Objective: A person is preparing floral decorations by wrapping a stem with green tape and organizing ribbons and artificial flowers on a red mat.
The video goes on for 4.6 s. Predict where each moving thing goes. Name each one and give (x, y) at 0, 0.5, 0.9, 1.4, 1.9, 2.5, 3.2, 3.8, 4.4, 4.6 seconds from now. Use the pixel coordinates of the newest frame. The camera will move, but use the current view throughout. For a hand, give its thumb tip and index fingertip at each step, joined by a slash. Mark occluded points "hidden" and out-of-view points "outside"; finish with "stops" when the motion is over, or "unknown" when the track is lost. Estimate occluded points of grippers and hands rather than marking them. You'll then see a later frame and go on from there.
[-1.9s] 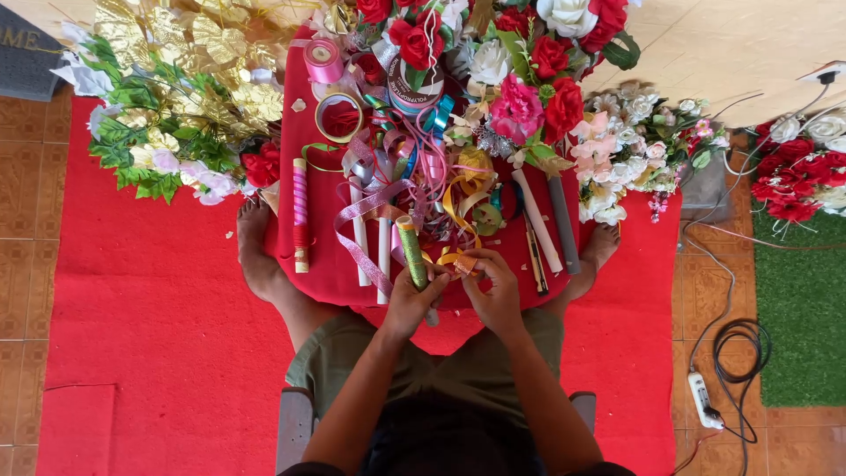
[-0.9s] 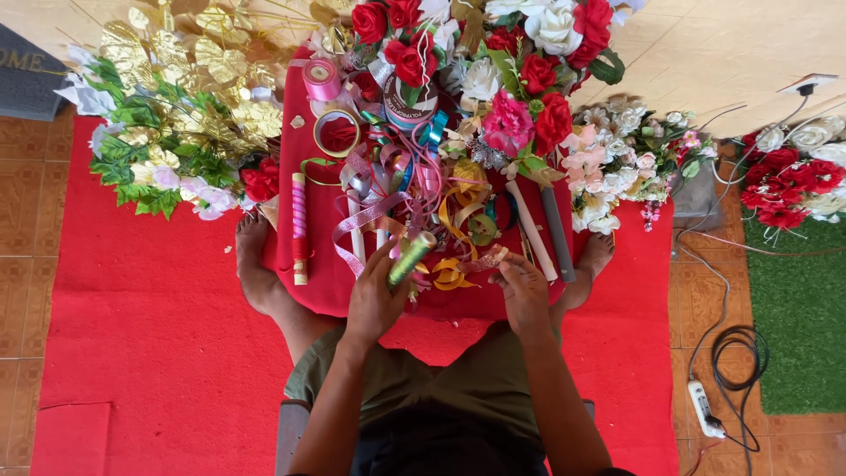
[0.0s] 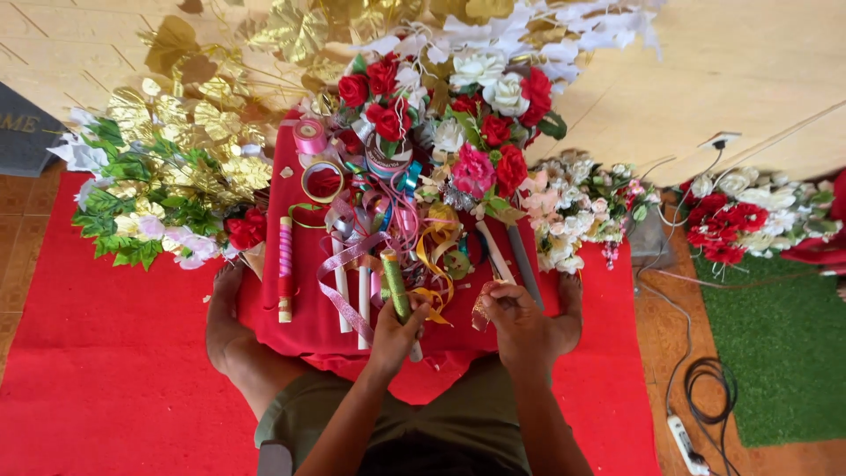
green-wrapped white tube: (398, 291) (398, 256) (389, 247) (404, 246) (393, 257) (379, 272) (384, 289) (375, 309) (396, 317) (400, 305)
peach glitter ribbon strip: (484, 305) (448, 282) (442, 273) (450, 260) (452, 262) (434, 281) (448, 291) (476, 292) (466, 293) (466, 293)
left hand: (426, 306)/(417, 309) (448, 276)/(419, 276) (438, 268)/(412, 274) (452, 264)/(426, 268) (409, 252)/(416, 247) (397, 278)/(392, 264) (396, 293)/(393, 282) (390, 313)/(386, 300) (408, 323)/(397, 307) (418, 314)/(406, 296)
right hand: (492, 304)/(495, 293) (452, 282)/(459, 274) (444, 282)/(450, 273) (456, 274)/(465, 259) (465, 269)/(469, 268) (442, 285)/(443, 281) (458, 298)/(460, 295) (485, 295)/(487, 292) (456, 332)/(435, 332) (435, 331)/(423, 330)

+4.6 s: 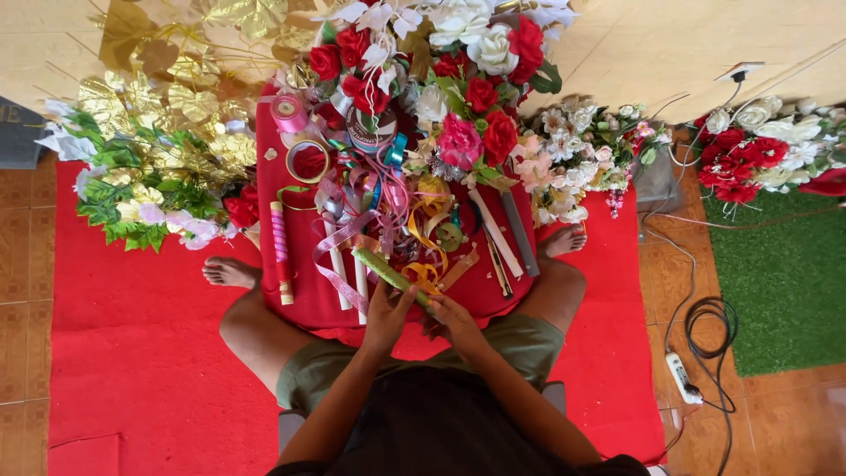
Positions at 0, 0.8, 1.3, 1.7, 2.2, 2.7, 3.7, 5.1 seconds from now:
green-wrapped white tube: (398, 280) (402, 284) (407, 297) (397, 305) (398, 295) (315, 189) (328, 126) hidden
bundle of red string: (308, 163) (308, 163) (308, 163) (308, 163) (308, 163) (308, 163) hidden outside
left hand: (414, 290)/(403, 272) (413, 296)/(425, 281) (422, 302)/(425, 291) (413, 307)/(417, 298) (406, 301)/(406, 284) (327, 169)/(321, 175) (347, 139)/(333, 134) outside
right hand: (434, 302)/(423, 300) (434, 296)/(426, 293) (440, 303)/(437, 285) (431, 306)/(427, 292) (443, 284)/(437, 270) (537, 260)/(529, 254) (553, 260)/(551, 258) (481, 243)/(487, 229)

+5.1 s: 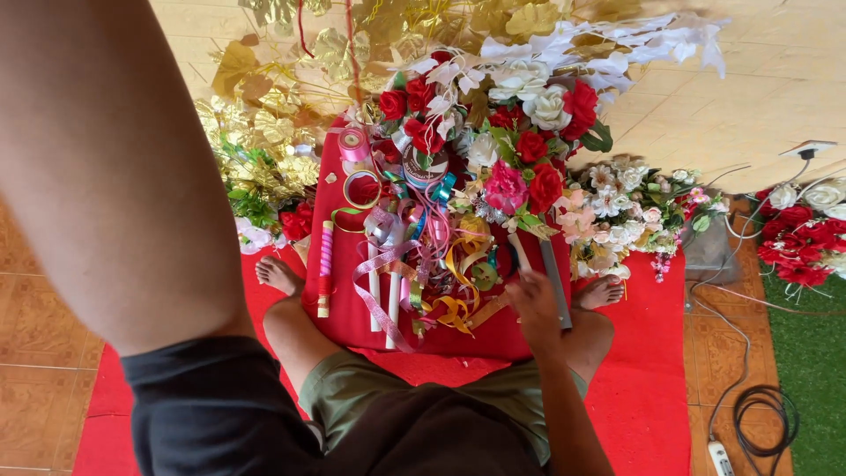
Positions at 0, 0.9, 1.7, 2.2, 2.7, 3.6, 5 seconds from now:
green-wrapped white tube: hidden (400, 157) (462, 97) (383, 45) (329, 9) (364, 146) (424, 339)
bundle of red string: (304, 33) (483, 227) (452, 181) (379, 136) (330, 105) (360, 188) (362, 188)
left hand: (379, 21)/(368, 7) (445, 221)/(424, 202) (486, 148)/(481, 108) unknown
right hand: (513, 285)/(521, 271) (520, 231)/(505, 245) (545, 267)/(571, 210) (559, 361)/(549, 348) (586, 343)/(568, 329) (587, 346)/(570, 331) (454, 338)/(449, 334)

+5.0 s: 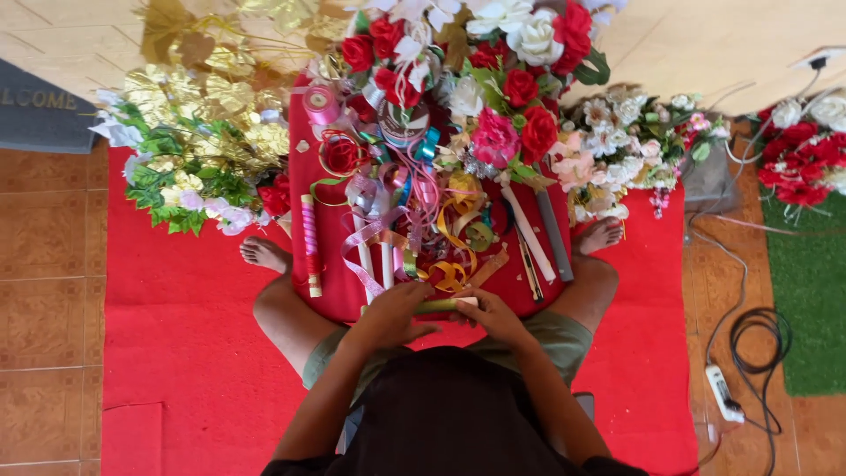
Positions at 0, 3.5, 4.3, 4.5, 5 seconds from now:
green-wrapped white tube: (426, 307) (442, 290) (442, 288) (446, 289) (452, 285)
bundle of red string: (340, 155) (170, 27) (337, 154) stops
left hand: (436, 324)/(430, 290) outside (300, 146)/(300, 143) (313, 172)/(310, 155) (354, 150)/(349, 147)
right hand: (457, 303)/(451, 299) (480, 288)/(472, 289) (480, 288)/(473, 289) (483, 288)/(476, 290) (488, 287)/(482, 289)

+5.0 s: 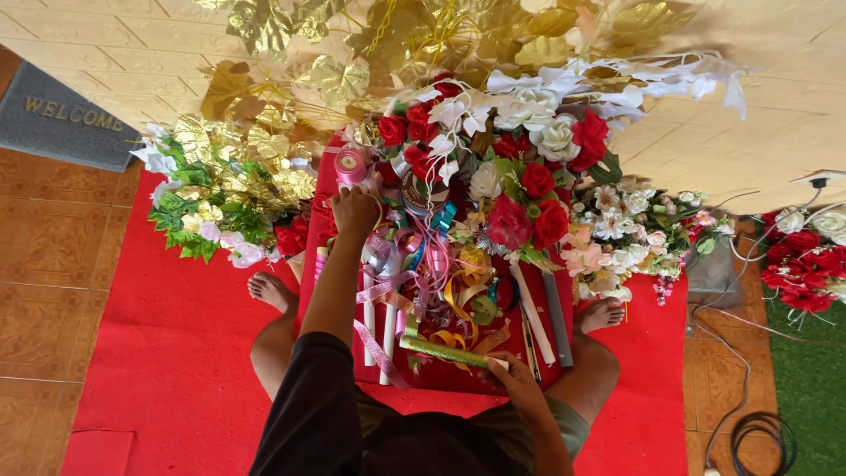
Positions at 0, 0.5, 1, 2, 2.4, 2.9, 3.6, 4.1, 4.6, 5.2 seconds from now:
green-wrapped white tube: (453, 354) (452, 353) (447, 364) (470, 394) (448, 380) (421, 372) (437, 357) (441, 369) (431, 370) (430, 358)
bundle of red string: (357, 209) (357, 209) (348, 220) stops
left hand: (375, 208)/(370, 204) (367, 181)/(368, 182) (372, 157)/(366, 162) (483, 406)/(491, 366) (452, 399)/(456, 376) (437, 359)/(442, 345) (449, 370)/(447, 346) (460, 381)/(458, 357) (457, 374)/(460, 354) (454, 360)/(469, 352)
right hand: (489, 362)/(483, 362) (488, 361)/(482, 361) (485, 370)/(479, 367) (474, 396)/(469, 385) (466, 384)/(460, 367) (533, 376)/(543, 371) (519, 362)/(514, 349) (467, 363)/(470, 341) (469, 356)/(468, 338) (494, 357)/(490, 345)

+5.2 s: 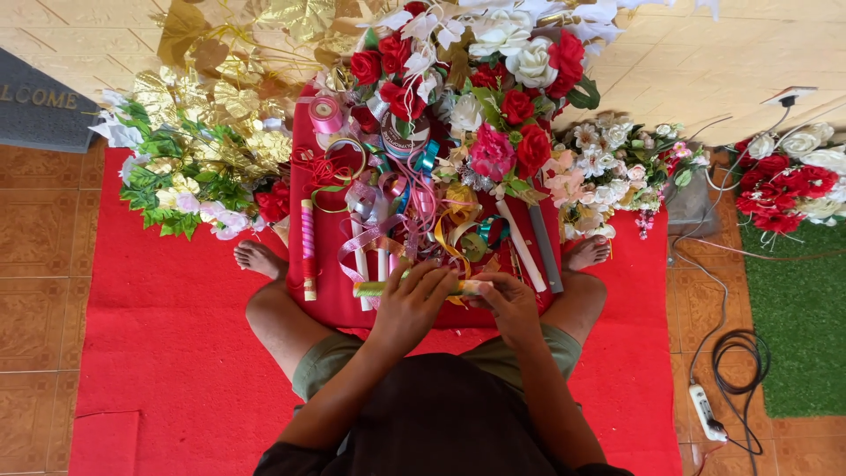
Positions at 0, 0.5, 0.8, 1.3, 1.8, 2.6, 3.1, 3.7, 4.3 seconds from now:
green-wrapped white tube: (422, 288) (428, 264) (394, 260) (437, 279) (383, 269) (241, 257) (323, 238) (406, 264) (413, 280)
single red thread strand: hidden hidden hidden (456, 303) (476, 298) (467, 275) (562, 296) (444, 277) hidden
left hand: (445, 282)/(458, 272) (438, 270)/(434, 253) (402, 271)/(403, 249) (467, 313)/(450, 299) (420, 294)/(402, 292) (285, 247)/(271, 260) (353, 247)/(347, 223) (410, 269)/(419, 257) (430, 285)/(430, 272)
right hand: (484, 285)/(479, 276) (477, 294)/(481, 281) (491, 291)/(488, 284) (464, 314)/(458, 311) (531, 305)/(529, 293) (655, 309)/(658, 302) (699, 313)/(710, 305) (462, 293)/(460, 275) (450, 321)/(456, 286)

